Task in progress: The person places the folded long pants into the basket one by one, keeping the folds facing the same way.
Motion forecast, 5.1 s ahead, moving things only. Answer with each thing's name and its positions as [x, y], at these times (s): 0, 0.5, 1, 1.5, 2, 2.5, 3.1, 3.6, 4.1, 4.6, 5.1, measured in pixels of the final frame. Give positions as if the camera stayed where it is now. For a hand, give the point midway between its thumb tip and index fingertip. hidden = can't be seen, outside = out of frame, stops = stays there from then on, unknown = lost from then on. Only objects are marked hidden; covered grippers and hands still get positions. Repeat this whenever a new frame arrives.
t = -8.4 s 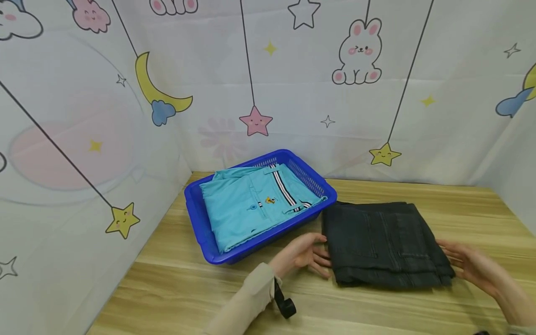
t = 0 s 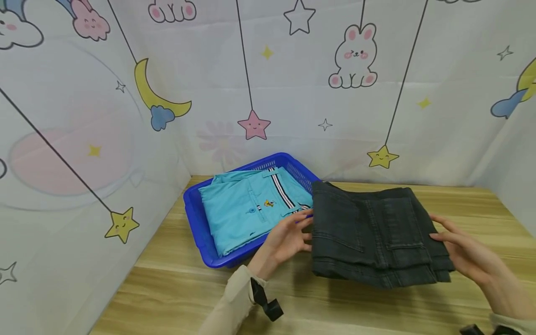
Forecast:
folded dark gray jeans: [377, 233] [372, 232] [365, 230] [355, 228] [345, 224] [336, 220] [327, 217] [318, 214] [310, 212] [304, 210] [295, 205]
left hand: [305, 211] [299, 212] [293, 212] [284, 211] [275, 209] [268, 207] [261, 204] [253, 202] [247, 200] [241, 199] [235, 195]
right hand: [425, 222] [419, 220] [417, 214] [408, 207] [395, 203] [386, 199] [375, 194] [365, 189] [354, 185] [346, 183] [338, 177]

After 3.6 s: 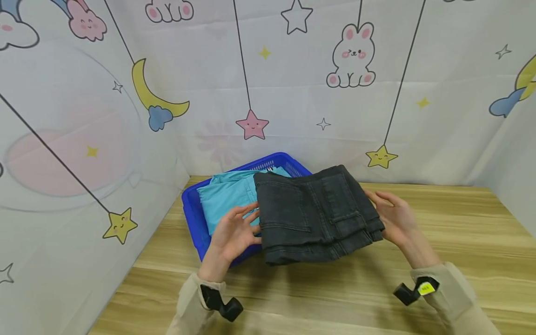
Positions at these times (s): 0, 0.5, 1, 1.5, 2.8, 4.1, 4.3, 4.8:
folded dark gray jeans: [316, 214] [308, 211] [302, 210] [293, 205] [273, 196] [257, 196] stops
left hand: [251, 202] [245, 200] [239, 199] [233, 195] [215, 192] [204, 195] stops
right hand: [363, 189] [352, 185] [344, 183] [336, 177] [315, 168] [297, 167] stops

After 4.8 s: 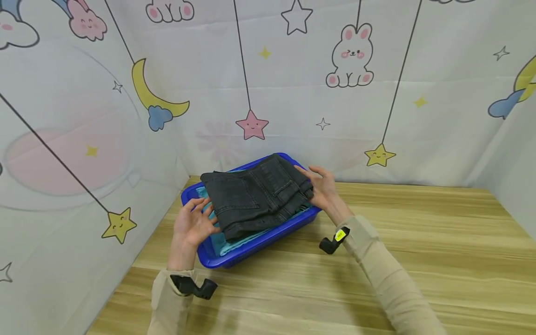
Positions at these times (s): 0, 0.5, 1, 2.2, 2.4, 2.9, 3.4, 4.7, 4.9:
left hand: [206, 196] [205, 199] [202, 201] [193, 198] [192, 197] [191, 194] [196, 192] [224, 206] [226, 209]
right hand: [297, 165] [297, 168] [299, 168] [304, 171] [305, 170] [305, 167] [297, 167] [271, 180] [272, 181]

